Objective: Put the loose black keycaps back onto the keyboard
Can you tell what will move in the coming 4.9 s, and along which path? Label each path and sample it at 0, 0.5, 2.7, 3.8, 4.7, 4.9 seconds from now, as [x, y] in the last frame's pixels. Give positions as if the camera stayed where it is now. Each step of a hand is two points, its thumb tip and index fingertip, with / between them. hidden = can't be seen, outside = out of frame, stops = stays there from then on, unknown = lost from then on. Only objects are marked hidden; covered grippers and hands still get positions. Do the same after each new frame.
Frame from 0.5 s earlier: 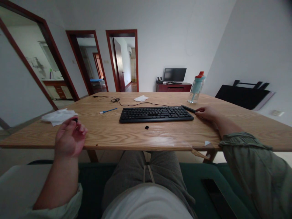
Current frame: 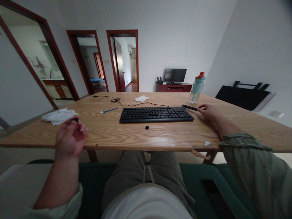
black wired keyboard: [156, 114] [156, 114] [141, 63] [152, 110] stops
left hand: [80, 122]/[78, 118] [80, 123]/[78, 118] [91, 49]/[96, 54] [126, 104]/[124, 105] [123, 105]/[121, 105] [120, 103]/[119, 102]
right hand: [197, 110]/[198, 110] [197, 111]/[199, 112] [184, 61]/[183, 60] [176, 103]/[180, 107] [178, 104]/[183, 108] [179, 102]/[184, 105]

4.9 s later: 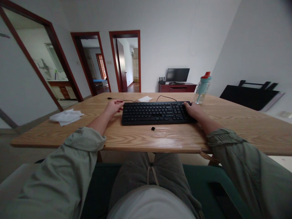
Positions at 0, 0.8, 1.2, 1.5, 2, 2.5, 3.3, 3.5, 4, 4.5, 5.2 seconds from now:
black keycap: hidden hidden hidden [121, 101] [119, 100] [131, 105] [154, 115] [154, 115] [154, 114] [154, 114] hidden
left hand: [126, 103]/[124, 103] [123, 102]/[122, 99] [123, 102]/[120, 100] [123, 102]/[122, 100] [119, 100]/[120, 99] [102, 96]/[102, 94] [150, 117]/[152, 116] [150, 116]/[152, 116] [150, 117]/[153, 117] [150, 117]/[152, 117] [149, 114]/[150, 114]
right hand: [184, 102]/[189, 106] [186, 102]/[190, 103] [185, 103]/[190, 104] [183, 108]/[187, 110] [182, 109]/[187, 111] [172, 107]/[172, 107] [159, 118]/[157, 119] [160, 114]/[158, 114] [160, 115]/[158, 115] [159, 117]/[155, 117] [155, 118]/[153, 118]

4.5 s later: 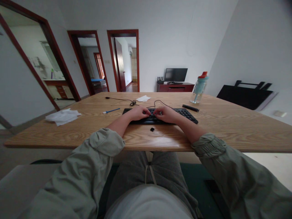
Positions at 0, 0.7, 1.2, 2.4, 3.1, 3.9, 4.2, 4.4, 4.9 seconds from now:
right hand: [157, 116]/[153, 116] [153, 117]/[151, 117] [153, 117]/[150, 116] [153, 118]/[151, 118] [153, 117]/[150, 118] [156, 119]/[150, 119] [156, 119]/[150, 119] [155, 120]/[150, 119] [168, 105]/[164, 105]

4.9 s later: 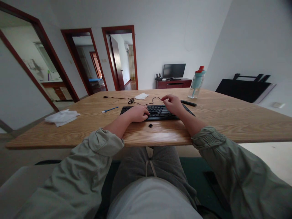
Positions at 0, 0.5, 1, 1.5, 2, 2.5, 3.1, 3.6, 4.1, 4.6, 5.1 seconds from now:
black keycap: [150, 125] [151, 125] [150, 105] [151, 106] [150, 107] [151, 113] hidden hidden hidden hidden hidden
left hand: [147, 116]/[150, 116] [152, 127]/[152, 125] [149, 107]/[149, 106] [151, 108]/[150, 106] [150, 107]/[148, 106] [147, 107]/[146, 107] [146, 107]/[146, 107] [146, 113]/[152, 113] [148, 116]/[152, 115] [148, 113]/[151, 113] [124, 109]/[121, 112]
right hand: [165, 101]/[161, 101] [165, 101]/[162, 101] [157, 108]/[154, 105] [153, 110]/[150, 106] [152, 110]/[149, 107] [153, 113]/[151, 113] [156, 113]/[152, 113] [156, 114]/[152, 114] [156, 116]/[153, 115] [156, 114]/[151, 112] [179, 102]/[180, 103]

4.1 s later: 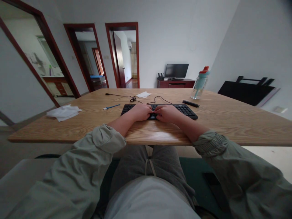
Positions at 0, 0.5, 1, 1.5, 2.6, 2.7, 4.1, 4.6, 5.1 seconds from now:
black wired keyboard: [158, 112] [158, 112] [157, 112] [157, 111] [154, 102] [154, 102] [154, 103] [154, 111] [154, 111]
left hand: [150, 115]/[154, 115] [150, 112]/[153, 112] [126, 107]/[123, 110] [127, 107]/[123, 110] [121, 96]/[121, 98] [121, 95]/[121, 98] [123, 98]/[120, 98] [126, 106]/[122, 110] [146, 110]/[141, 104]
right hand: [158, 116]/[155, 115] [158, 113]/[153, 111] [181, 103]/[182, 103] [182, 102]/[183, 103] [187, 93]/[189, 91] [188, 93]/[189, 91] unknown

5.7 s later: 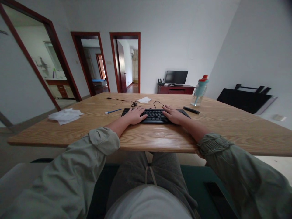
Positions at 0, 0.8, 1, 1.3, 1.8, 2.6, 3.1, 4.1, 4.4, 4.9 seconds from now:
left hand: [148, 116]/[145, 109] [141, 126]/[147, 116] [141, 126]/[147, 116] [117, 127]/[117, 117] [57, 148]/[62, 138] [62, 152]/[69, 136] [59, 154]/[66, 136] [93, 146]/[104, 133] [94, 144]/[104, 131] [94, 144]/[105, 129]
right hand: [162, 113]/[162, 108] [159, 126]/[155, 117] [169, 123]/[163, 117] [160, 120]/[157, 118] [155, 121]/[156, 120] [157, 121]/[156, 122] [155, 121]/[156, 122] [181, 154]/[174, 136] [198, 147]/[185, 137] [195, 145]/[185, 136]

